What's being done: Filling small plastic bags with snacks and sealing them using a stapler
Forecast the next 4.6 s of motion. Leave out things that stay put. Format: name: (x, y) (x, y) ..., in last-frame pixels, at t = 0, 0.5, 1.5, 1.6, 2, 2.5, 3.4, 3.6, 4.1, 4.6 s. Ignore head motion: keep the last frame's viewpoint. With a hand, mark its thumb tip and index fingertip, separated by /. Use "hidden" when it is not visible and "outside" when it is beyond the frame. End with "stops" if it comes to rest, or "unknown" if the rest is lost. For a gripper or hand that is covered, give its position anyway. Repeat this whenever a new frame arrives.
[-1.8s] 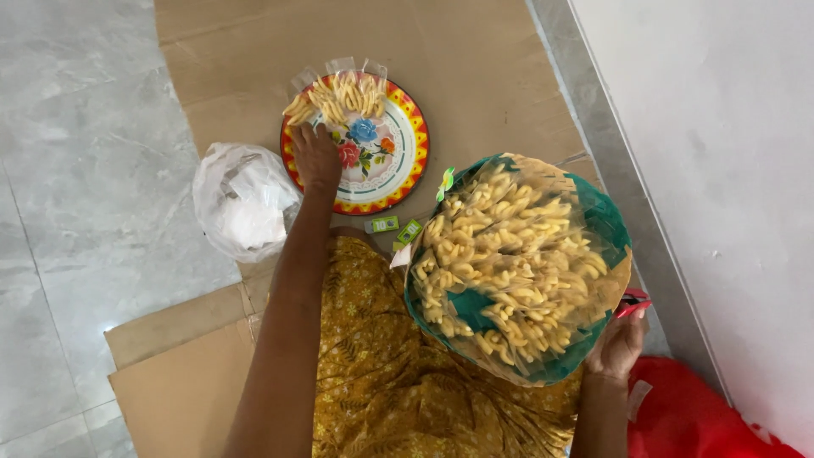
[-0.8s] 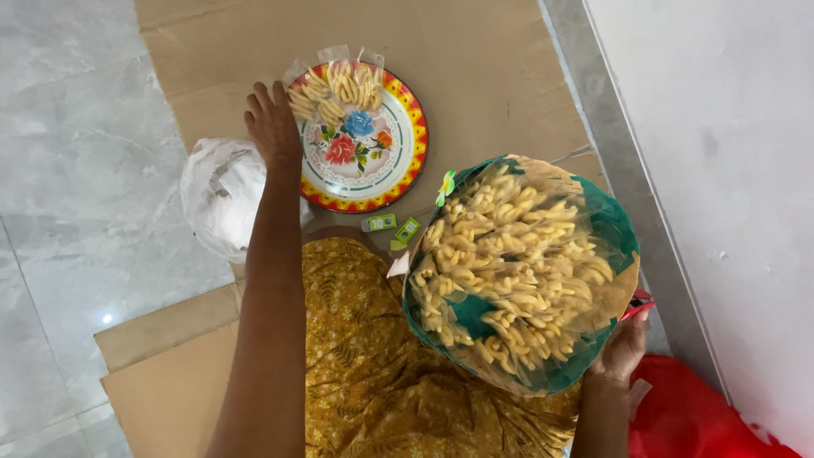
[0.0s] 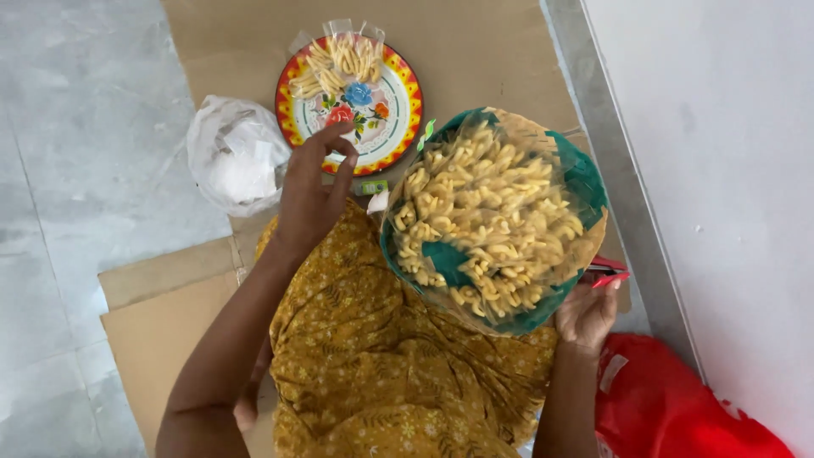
red stapler: (607, 271) (590, 269) (577, 272) (578, 274) (588, 286) (587, 283) (598, 282) (601, 283) (597, 275) (695, 336)
small clear snack bag: hidden hidden hidden hidden hidden hidden (397, 227) (397, 228) (450, 278) (454, 303)
left hand: (353, 158)/(350, 124) (253, 305)/(260, 328) (255, 308)/(259, 324) (255, 310)/(259, 326) (260, 322)/(258, 322) (244, 289)/(239, 265) (383, 217)/(391, 214) (378, 202)/(388, 196) (457, 272)/(449, 217) (470, 321)/(471, 308)
right hand: (623, 281)/(604, 274) (609, 275)/(591, 269) (596, 278)/(578, 268) (597, 280)/(579, 270) (597, 296)/(584, 274) (601, 290)/(583, 272) (615, 290)/(597, 287) (619, 290)/(599, 289) (618, 284)/(599, 283) (692, 362)/(725, 308)

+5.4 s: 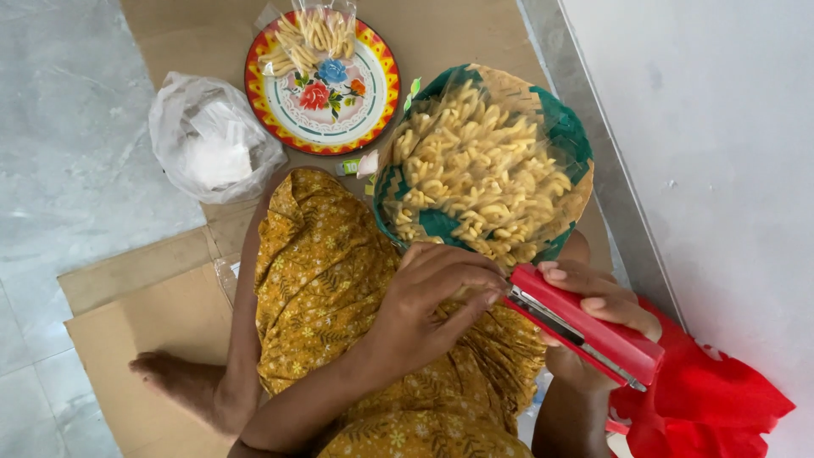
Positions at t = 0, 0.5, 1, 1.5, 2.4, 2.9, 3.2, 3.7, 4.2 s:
red stapler: (582, 327) (581, 324) (566, 330) (550, 338) (573, 314) (555, 329) (552, 330) (541, 334) (530, 348)
small clear snack bag: (473, 295) (472, 296) (479, 299) (481, 300) (496, 279) (486, 287) (480, 292) (470, 301) hidden
left hand: (495, 302)/(501, 290) (500, 304)/(500, 292) (507, 327)/(515, 266) (494, 317)/(505, 281) (487, 289)/(492, 276) (485, 295)/(486, 288) (481, 297)/(485, 291) (491, 324)/(498, 273) (482, 320)/(491, 286)
right hand: (538, 334)/(592, 302) (539, 328)/(591, 298) (528, 335)/(566, 305) (508, 346)/(550, 315) (538, 309)/(586, 291) (515, 336)/(568, 308) (515, 340)/(556, 307) (501, 338)/(542, 311) (488, 352)/(527, 326)

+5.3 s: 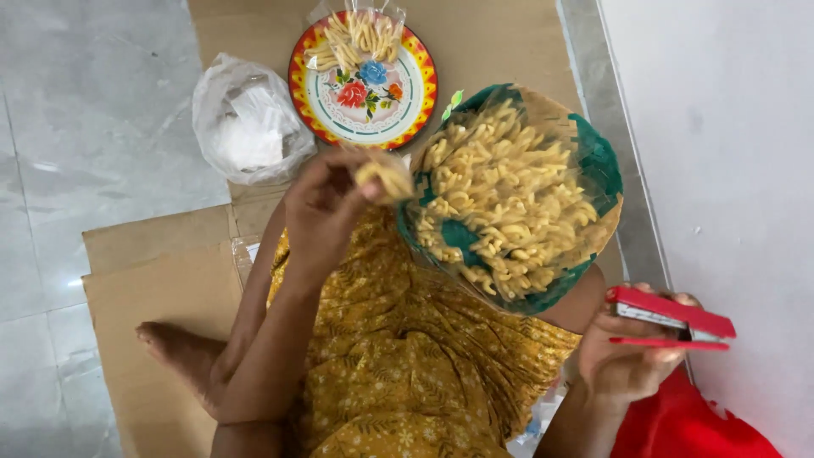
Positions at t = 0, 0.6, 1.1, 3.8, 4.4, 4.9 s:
red stapler: (670, 319) (606, 268) (606, 264) (591, 263) stops
small clear snack bag: (385, 181) (367, 111) (377, 137) (365, 136) stops
small clear snack bag: hidden hidden hidden (430, 196) (426, 216) (420, 213)
left hand: (379, 191)/(367, 159) (367, 119)/(360, 111) (372, 138)/(373, 130) (243, 293)/(111, 280) (410, 240)/(417, 224) (418, 239)/(416, 200)
right hand: (669, 348)/(687, 295) (617, 272)/(606, 266) (617, 269)/(606, 252) (609, 272)/(589, 268) (606, 276)/(595, 263) (604, 278)/(592, 264)

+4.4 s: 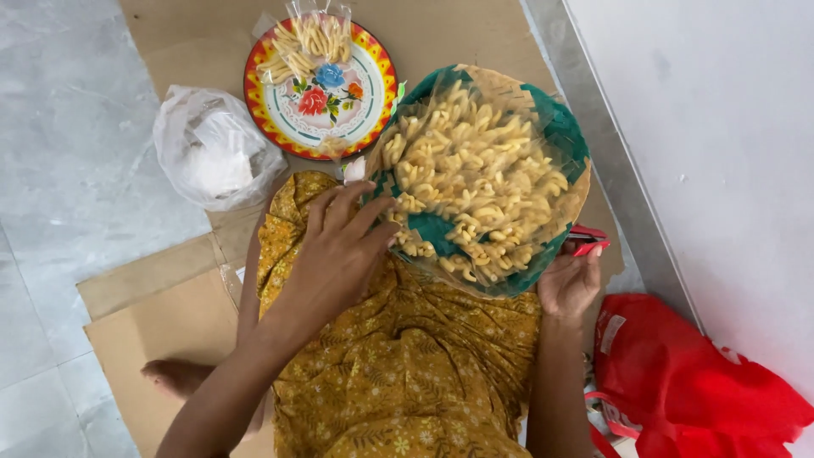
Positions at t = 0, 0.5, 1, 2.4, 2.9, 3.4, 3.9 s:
red stapler: (588, 239) (586, 240) (582, 238) (560, 338) (558, 336) (548, 345) (532, 344)
small clear snack bag: (396, 219) (379, 220) (448, 265) (458, 301) (456, 305) stops
left hand: (385, 244)/(389, 228) (385, 245)/(376, 206) (441, 283)/(444, 258) (488, 312)/(486, 302) (485, 310)/(484, 300) (494, 334)/(497, 282) (486, 322)/(489, 290)
right hand: (597, 248)/(584, 236) (596, 249)/(581, 238) (594, 246)/(576, 229) (518, 352)/(576, 316) (515, 348)/(563, 313) (505, 353)/(551, 324) (491, 349)/(529, 321)

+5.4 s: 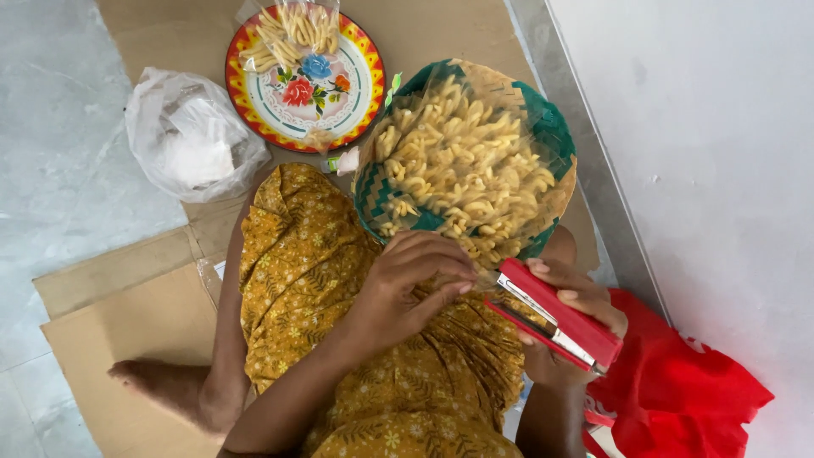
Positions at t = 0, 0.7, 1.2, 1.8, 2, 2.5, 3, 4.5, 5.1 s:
red stapler: (555, 316) (542, 320) (527, 325) (519, 321) (544, 313) (613, 276) (623, 235) (599, 228) (593, 228)
small clear snack bag: (466, 282) (459, 291) (455, 296) (469, 283) (473, 278) (373, 204) (309, 113) (312, 141) (299, 133)
left hand: (468, 290)/(470, 282) (474, 298)/(478, 286) (479, 314)/(485, 265) (475, 307)/(479, 275) (479, 306)/(486, 260) (363, 220)/(362, 189) (309, 122)/(303, 111) (305, 151)/(307, 134) (341, 179)/(346, 166)
right hand: (516, 329)/(569, 296) (502, 326)/(547, 298) (492, 335)/(529, 301) (482, 326)/(520, 297) (509, 324)/(544, 290) (604, 305)/(626, 251) (645, 249)/(618, 238) (617, 241)/(602, 233) (615, 240)/(595, 238)

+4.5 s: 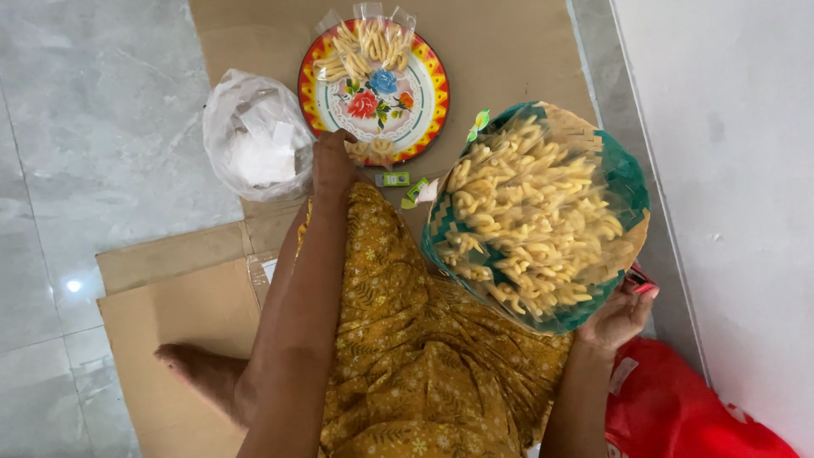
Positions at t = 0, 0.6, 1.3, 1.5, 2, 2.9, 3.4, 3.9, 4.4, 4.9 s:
red stapler: (640, 279) (635, 279) (630, 275) (628, 276) (624, 276) (601, 378) (612, 378) (584, 352) (563, 340) (557, 338)
small clear snack bag: (460, 242) (460, 242) (454, 247) (450, 243) (461, 299) (487, 320) (489, 319) (524, 320) (513, 334) hidden
left hand: (349, 161)/(354, 145) (396, 206)/(402, 193) (468, 268)/(465, 227) (432, 261)/(457, 231) (464, 308)/(463, 303) (510, 335)/(503, 275) (509, 342)/(505, 268) (507, 340)/(531, 303) (508, 349)/(536, 310) (514, 325)/(549, 328)
right hand: (658, 294)/(642, 285) (657, 294)/(636, 289) (654, 290)/(630, 286) (653, 290)/(631, 275) (651, 293)/(627, 282) (558, 392)/(624, 359) (571, 387)/(636, 350) (536, 338)/(550, 320) (520, 333)/(532, 322) (519, 325)/(520, 323)

